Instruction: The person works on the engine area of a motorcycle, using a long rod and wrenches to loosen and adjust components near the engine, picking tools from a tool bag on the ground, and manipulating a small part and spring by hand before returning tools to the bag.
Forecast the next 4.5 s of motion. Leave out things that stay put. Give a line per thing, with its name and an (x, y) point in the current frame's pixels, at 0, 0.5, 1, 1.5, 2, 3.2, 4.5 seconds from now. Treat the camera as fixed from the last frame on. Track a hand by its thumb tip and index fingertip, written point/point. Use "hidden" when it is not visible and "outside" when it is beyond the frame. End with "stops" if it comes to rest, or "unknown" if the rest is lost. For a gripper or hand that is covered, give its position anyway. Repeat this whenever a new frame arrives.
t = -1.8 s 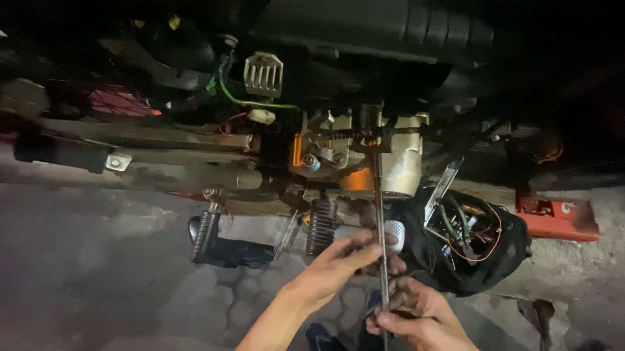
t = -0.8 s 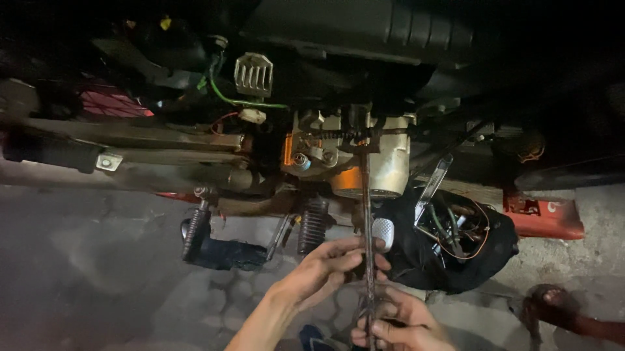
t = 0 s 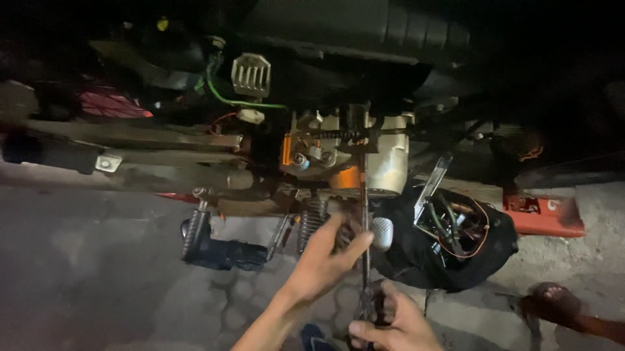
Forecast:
left hand: (368, 241)/(361, 241) (371, 267)/(357, 266) (362, 259)/(377, 239) (367, 233)/(367, 237) (366, 250)/(377, 248) (369, 298)/(364, 291) (322, 218)/(321, 204)
right hand: (352, 317)/(360, 297) (352, 324)/(339, 316) (375, 320)/(366, 298) (361, 332)/(360, 307) (362, 333)/(353, 309) unknown

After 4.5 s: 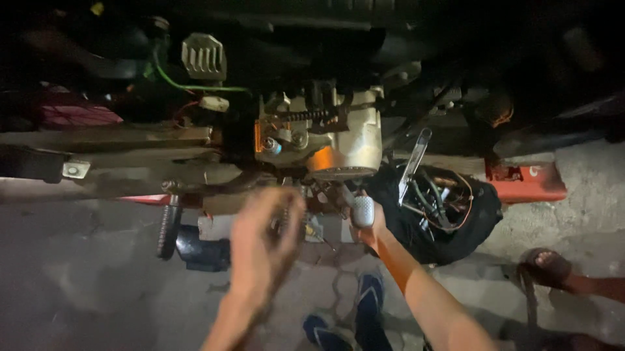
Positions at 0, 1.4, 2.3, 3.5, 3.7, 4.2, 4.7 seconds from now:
orange-handled pliers: hidden hidden hidden (475, 200) (469, 199) (455, 201) (486, 213)
black cable with spring and bracket: (330, 114) (313, 147) (311, 144) (336, 141) (336, 141) (343, 136) (343, 136)
left hand: (298, 212)/(296, 199) (327, 157)/(308, 139) (330, 151)/(312, 140) (351, 160)/(329, 135) (348, 162)/(330, 139) (386, 204)/(385, 193) (449, 210)/(443, 201)
right hand: (365, 193)/(356, 204) (393, 267)/(389, 269) (443, 211)/(436, 187) (515, 198)/(518, 202) (499, 205)/(499, 203) (472, 212)/(471, 216) (498, 228)/(495, 243)

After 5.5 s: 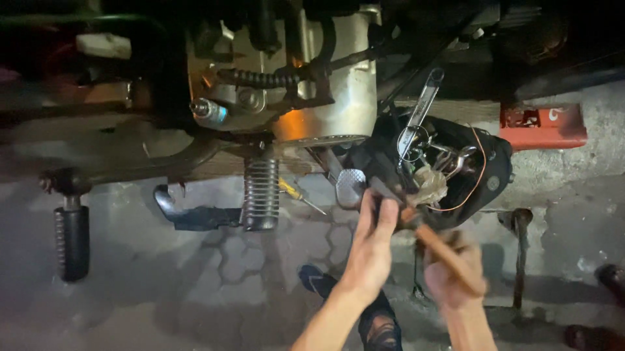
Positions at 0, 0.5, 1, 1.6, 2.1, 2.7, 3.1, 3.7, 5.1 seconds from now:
orange-handled pliers: (420, 229) (393, 197) (363, 166) (348, 145) (363, 149) (356, 216) (336, 162) (323, 158) (281, 156)
black cable with spring and bracket: (311, 73) (307, 81) (303, 90) (309, 83) (309, 83) (296, 93) (295, 84) (290, 85) (322, 71)
left hand: (388, 204)/(381, 193) (323, 102)/(309, 50) (312, 122)/(293, 83) (290, 123)/(289, 80) (285, 130)/(293, 67) (283, 127)/(277, 83) (270, 121)/(277, 72) (266, 130)/(269, 62) (302, 281)/(308, 205)
right hand: (471, 256)/(452, 252) (373, 242)/(377, 227) (362, 229)/(349, 188) (331, 214)/(349, 179) (339, 212)/(372, 135) (365, 301)/(361, 208) (336, 239)/(335, 174) (325, 222)/(325, 154) (418, 197)/(432, 176)

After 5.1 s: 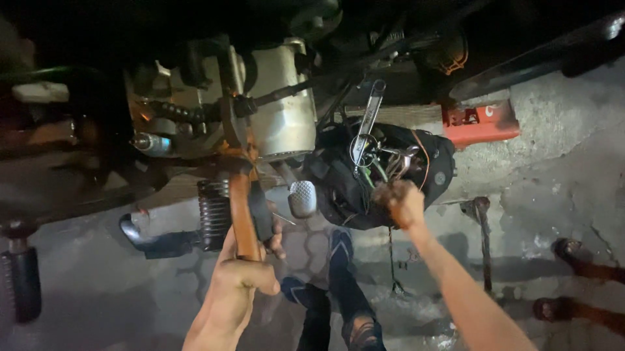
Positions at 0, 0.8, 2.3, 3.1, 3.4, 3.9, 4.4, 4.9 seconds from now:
orange-handled pliers: (239, 171) (236, 176) (242, 169) (239, 169) (242, 168) (252, 179) (253, 178) (248, 178)
green-handled pliers: (372, 175) (372, 175) (359, 203) (342, 152) (271, 183) hidden hidden hidden
thin orange wire: (427, 166) (427, 166) (427, 166) (427, 166) (353, 170) (355, 177) stops
right hand: (382, 193)/(393, 172) (307, 183)/(296, 178) (378, 222)/(376, 206) (349, 171)/(352, 150) (277, 185)/(284, 163) (337, 220)/(337, 205) (381, 185)/(395, 179) (389, 184)/(398, 172)

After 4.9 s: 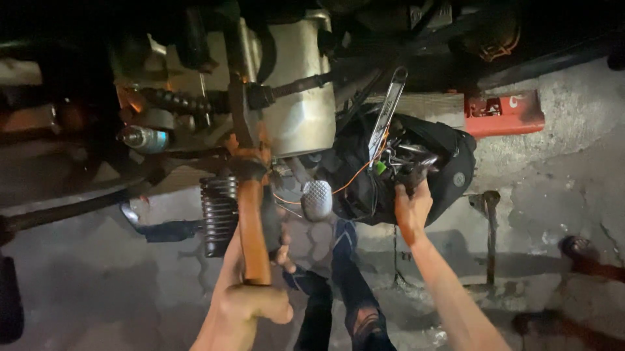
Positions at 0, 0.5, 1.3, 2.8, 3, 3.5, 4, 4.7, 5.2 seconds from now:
orange-handled pliers: (250, 177) (244, 177) (263, 185) (251, 178) (253, 183) (232, 192) (242, 193) (223, 182) (229, 187)
silver offset ring spanner: (420, 171) (374, 218) (405, 189) hidden hidden hidden hidden hidden hidden
left hand: (279, 298)/(280, 204) (290, 301)/(277, 214) (297, 312)/(286, 227) (307, 314)/(271, 211) (311, 320)/(279, 217) (249, 252)/(264, 224) (282, 292)/(273, 220) (281, 312)/(254, 225) (283, 314)/(264, 218)
right hand: (401, 182)/(412, 168) (371, 225)/(364, 206) (421, 171)/(416, 168) (429, 193)/(432, 173) (424, 202)/(429, 192) (419, 207)/(424, 192) (411, 234)/(418, 215) (407, 221)/(416, 200) (415, 199)/(420, 189)

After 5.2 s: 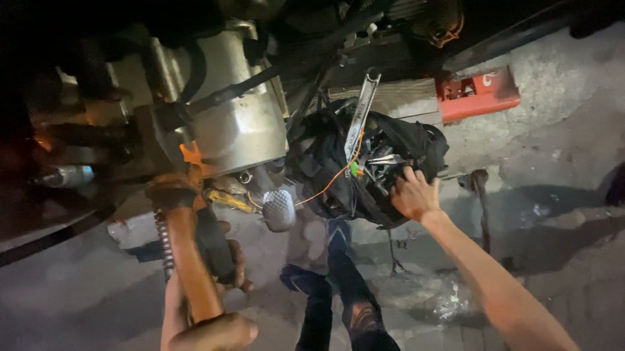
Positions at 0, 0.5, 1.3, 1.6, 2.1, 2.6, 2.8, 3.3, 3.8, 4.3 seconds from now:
orange-handled pliers: (179, 203) (174, 187) (187, 187) (195, 188) (201, 191) (192, 191) (187, 192) (201, 180) (193, 168) (192, 181)
left hand: (245, 324)/(224, 229) (237, 319)/(217, 231) (236, 313)/(220, 222) (241, 317)/(220, 216) (244, 317)/(232, 221) (245, 317)/(225, 224) (247, 320)/(224, 224) (240, 300)/(216, 203) (244, 300)/(225, 203) (236, 303)/(221, 204)
right hand: (392, 187)/(396, 177) (393, 187)/(392, 170) (388, 173)/(390, 168) (388, 162)/(385, 162) (410, 152)/(401, 149) (405, 206)/(406, 194) (396, 193)/(393, 177) (393, 188)/(395, 184) (400, 182)/(402, 180) (400, 178)/(402, 177)

